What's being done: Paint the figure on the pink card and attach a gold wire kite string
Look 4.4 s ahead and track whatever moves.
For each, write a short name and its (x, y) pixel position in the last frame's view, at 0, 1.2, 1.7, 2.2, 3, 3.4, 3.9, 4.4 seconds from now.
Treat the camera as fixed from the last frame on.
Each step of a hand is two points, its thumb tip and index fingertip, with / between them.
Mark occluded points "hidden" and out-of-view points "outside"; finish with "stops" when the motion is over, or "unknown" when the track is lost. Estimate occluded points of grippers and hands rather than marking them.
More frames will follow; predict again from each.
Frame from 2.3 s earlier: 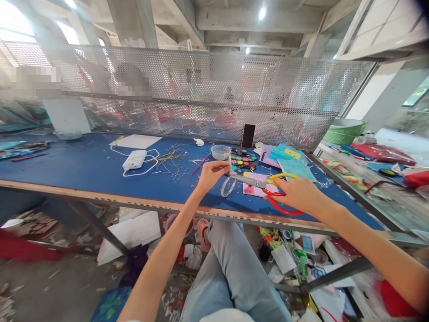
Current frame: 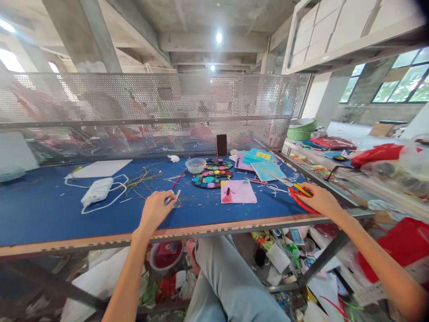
short strip of white tape: (178, 194) (230, 174) (231, 174) (230, 170) (225, 172) (225, 170) (227, 169) (227, 167)
left hand: (175, 199)/(175, 202) (233, 175)/(230, 176) (232, 172)/(232, 176) (232, 176)/(230, 176) (226, 170)/(224, 172) (223, 169)/(221, 171) stops
right hand: (292, 192)/(298, 193) (229, 169)/(229, 171) (232, 167)/(232, 170) (232, 164)/(227, 171) (228, 176)/(226, 176) (229, 170)/(228, 175) (231, 167)/(232, 171) (232, 166)/(233, 172)

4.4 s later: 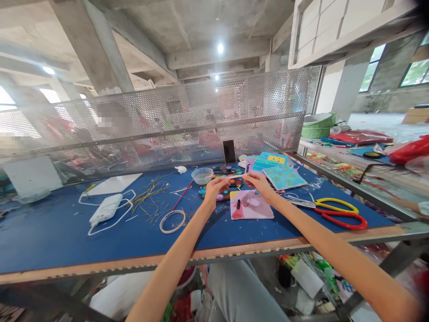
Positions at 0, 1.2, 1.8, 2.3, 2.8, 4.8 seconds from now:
scissors with red and yellow handles: (318, 207) (318, 207) (318, 207) (318, 207) (318, 207) (346, 202)
short strip of white tape: (235, 176) (233, 180) (232, 180) (234, 178) (235, 177) (227, 184)
left hand: (230, 178)/(230, 181) (233, 181)/(231, 183) (231, 180)/(228, 182) (230, 179)/(230, 182) (230, 179)/(229, 180) (220, 179)/(218, 180)
right hand: (241, 175)/(244, 181) (237, 179)/(234, 176) unknown

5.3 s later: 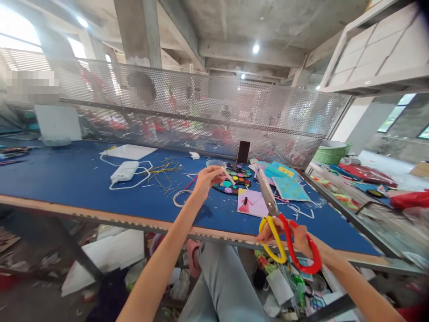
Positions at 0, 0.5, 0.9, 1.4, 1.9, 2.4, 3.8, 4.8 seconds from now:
scissors with red and yellow handles: (277, 220) (234, 224) (237, 224) (237, 224) (238, 224) (238, 225) (236, 227) (235, 228)
short strip of white tape: (229, 176) (205, 181) (210, 184) (212, 185) (212, 185) (210, 185) (208, 186) (207, 187)
left hand: (225, 169)/(223, 170) (200, 173)/(197, 173) (207, 174)/(203, 176) (211, 175)/(207, 177) (210, 176)/(205, 179) (206, 175)/(203, 180) stops
right hand: (284, 214)/(273, 209) (230, 219)/(235, 245) (229, 221)/(239, 249) (228, 222)/(243, 252) (229, 222)/(242, 247) (227, 226)/(241, 245) (225, 227)/(238, 244) (224, 228)/(243, 243)

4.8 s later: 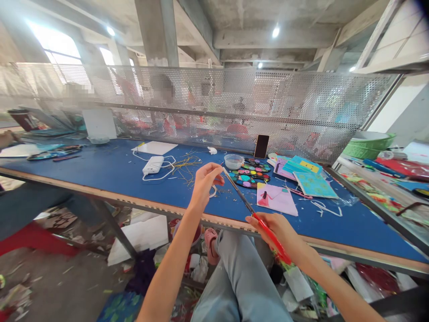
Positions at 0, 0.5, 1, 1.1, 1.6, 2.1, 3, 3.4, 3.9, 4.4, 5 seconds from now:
scissors with red and yellow handles: (255, 216) (256, 217) (258, 218) (258, 217) (255, 219) (254, 222) (258, 224) (259, 224) (266, 223) (300, 191) (287, 195)
short strip of white tape: (229, 177) (231, 177) (234, 178) (233, 179) (233, 180) (232, 182) (235, 184) (235, 184) (230, 183) (260, 205) (258, 217)
left hand: (226, 167)/(222, 171) (234, 180)/(230, 182) (238, 180)/(234, 182) (238, 181)/(235, 183) (236, 182)/(234, 184) (235, 184)/(233, 186) (238, 187)/(236, 189) (239, 186)/(238, 189) (233, 185)/(229, 188) (260, 209)/(257, 209) (260, 217)/(260, 217)
right hand: (246, 216)/(263, 231) (247, 217)/(262, 232) (249, 218)/(264, 230) (249, 218)/(265, 230) (248, 222)/(258, 233) (246, 241)/(255, 237) (265, 241)/(249, 236) (270, 244)/(247, 236) (278, 235)/(257, 238) (276, 199)/(277, 203) (266, 204)/(272, 204)

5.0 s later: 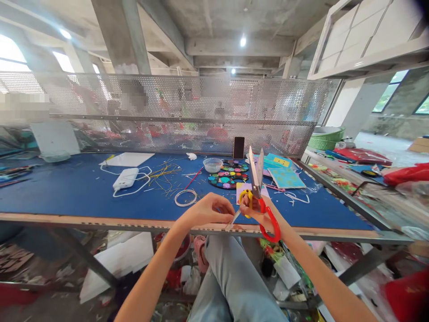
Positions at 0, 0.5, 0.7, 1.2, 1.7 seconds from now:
left hand: (235, 219)/(236, 219) (227, 218)/(225, 221) (227, 216)/(225, 219) (217, 204)/(214, 207) (230, 216)/(229, 219)

